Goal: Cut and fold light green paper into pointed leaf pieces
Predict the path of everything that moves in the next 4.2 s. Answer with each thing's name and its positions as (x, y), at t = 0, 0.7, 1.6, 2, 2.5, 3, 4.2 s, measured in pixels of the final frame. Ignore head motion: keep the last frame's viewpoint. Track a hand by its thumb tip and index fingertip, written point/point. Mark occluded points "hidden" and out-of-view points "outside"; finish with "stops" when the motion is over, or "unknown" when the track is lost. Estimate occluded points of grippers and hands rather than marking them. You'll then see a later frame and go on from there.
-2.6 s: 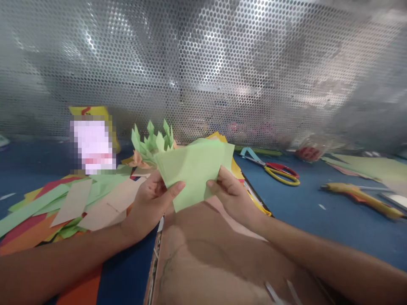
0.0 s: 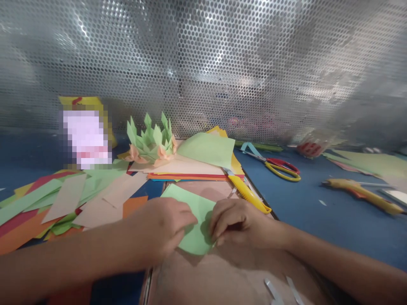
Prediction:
stack of light green paper sheets: (193, 217) (167, 192) stops
light green paper sheet: hidden (203, 227) (200, 201) (204, 201) (195, 213) (195, 221) (193, 221)
right hand: (216, 245)/(215, 246) (213, 234)/(217, 236) (234, 181)/(225, 165) (219, 182)/(214, 172) (212, 207)/(196, 208) (194, 192)/(189, 197) (191, 201)/(186, 198)

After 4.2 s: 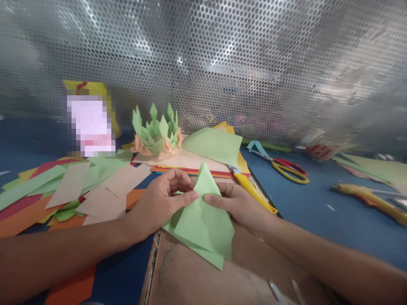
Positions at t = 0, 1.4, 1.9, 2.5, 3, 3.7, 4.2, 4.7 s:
light green paper sheet: (205, 219) (207, 238) (208, 240) (204, 246) (204, 247) (210, 248) (206, 213) (206, 215)
left hand: (200, 194)/(187, 187) (200, 211)/(214, 193) (201, 214)/(209, 205) (198, 221)/(213, 210) (201, 224)/(216, 207) (202, 224)/(216, 204) (197, 198)/(202, 178) (196, 201)/(201, 179)
right hand: (204, 198)/(196, 193) (212, 182)/(212, 193) (212, 181)/(215, 193) (211, 183)/(213, 192) (211, 182)/(218, 197) (212, 181)/(215, 192) (208, 192)/(200, 190) (204, 200)/(196, 196)

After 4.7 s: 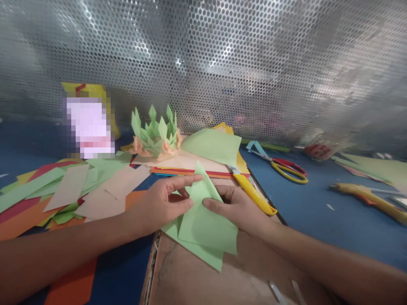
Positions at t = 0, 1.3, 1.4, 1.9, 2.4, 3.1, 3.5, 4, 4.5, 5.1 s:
light green paper sheet: (205, 216) (204, 221) (204, 221) (205, 228) (203, 231) (195, 228) stops
left hand: (195, 202)/(199, 180) (194, 204)/(201, 175) (193, 204)/(200, 171) (193, 210)/(198, 166) (191, 212)/(204, 179) (177, 206)/(196, 179) (179, 211)/(191, 186) (178, 210)/(194, 187) (179, 198)/(195, 194) (182, 201)/(196, 194)
right hand: (203, 201)/(195, 197) (202, 203)/(197, 201) (202, 203)/(198, 199) (205, 192)/(206, 204) (204, 198)/(202, 188) (204, 205)/(193, 187) (202, 207)/(192, 195) (202, 207)/(191, 191) (212, 215)/(204, 214) (228, 238)/(218, 238)

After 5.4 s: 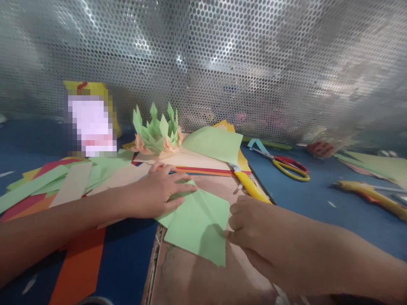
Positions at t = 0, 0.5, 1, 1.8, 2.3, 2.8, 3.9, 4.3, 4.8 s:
light green paper sheet: (199, 225) (189, 224) (187, 225) (189, 225) (190, 225) (190, 228) (193, 225) (195, 226) (196, 227)

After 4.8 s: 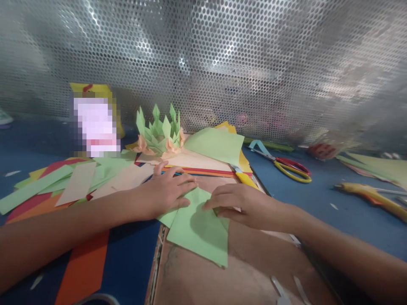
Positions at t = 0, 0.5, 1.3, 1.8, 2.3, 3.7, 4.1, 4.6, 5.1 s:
light green paper sheet: (200, 226) (200, 223) (202, 182) (200, 198) (200, 209) (201, 218) (200, 221) (199, 222) (196, 228)
left hand: (191, 199)/(198, 185) (189, 196)/(198, 190) (203, 190)/(205, 182) (200, 188)/(205, 184) (192, 174)/(200, 180) (202, 196)/(203, 193) (203, 199)/(203, 196) (203, 200)/(202, 198) (203, 199)/(197, 204)
right hand: (220, 211)/(203, 213) (217, 207)/(205, 207) (222, 178)/(223, 191) (218, 188)/(215, 190) (219, 191)/(212, 191) (214, 190)/(212, 196) (211, 193)/(211, 196) (211, 193)/(208, 193) (207, 198)/(205, 200)

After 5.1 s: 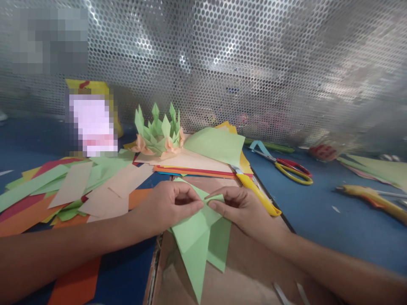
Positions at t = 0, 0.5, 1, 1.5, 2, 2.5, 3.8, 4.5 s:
light green paper sheet: (196, 237) (197, 242) (195, 236) (195, 245) (204, 225) (200, 203) (205, 207) (200, 204)
yellow utility knife: (256, 191) (256, 191) (256, 191) (256, 191) (256, 191) (256, 191) (259, 189) (263, 204)
left hand: (204, 205)/(197, 210) (206, 210)/(199, 217) (203, 207)/(195, 215) (204, 212)/(201, 215) (198, 209)/(192, 210) (193, 180)/(186, 184) (207, 209)/(204, 204) (196, 196)/(197, 200)
right hand: (209, 204)/(206, 206) (210, 208)/(208, 210) (216, 193)/(220, 199) (210, 210)/(209, 210) (219, 194)/(223, 198) (220, 188)/(227, 197) (250, 193)/(249, 179) (272, 208)/(261, 197)

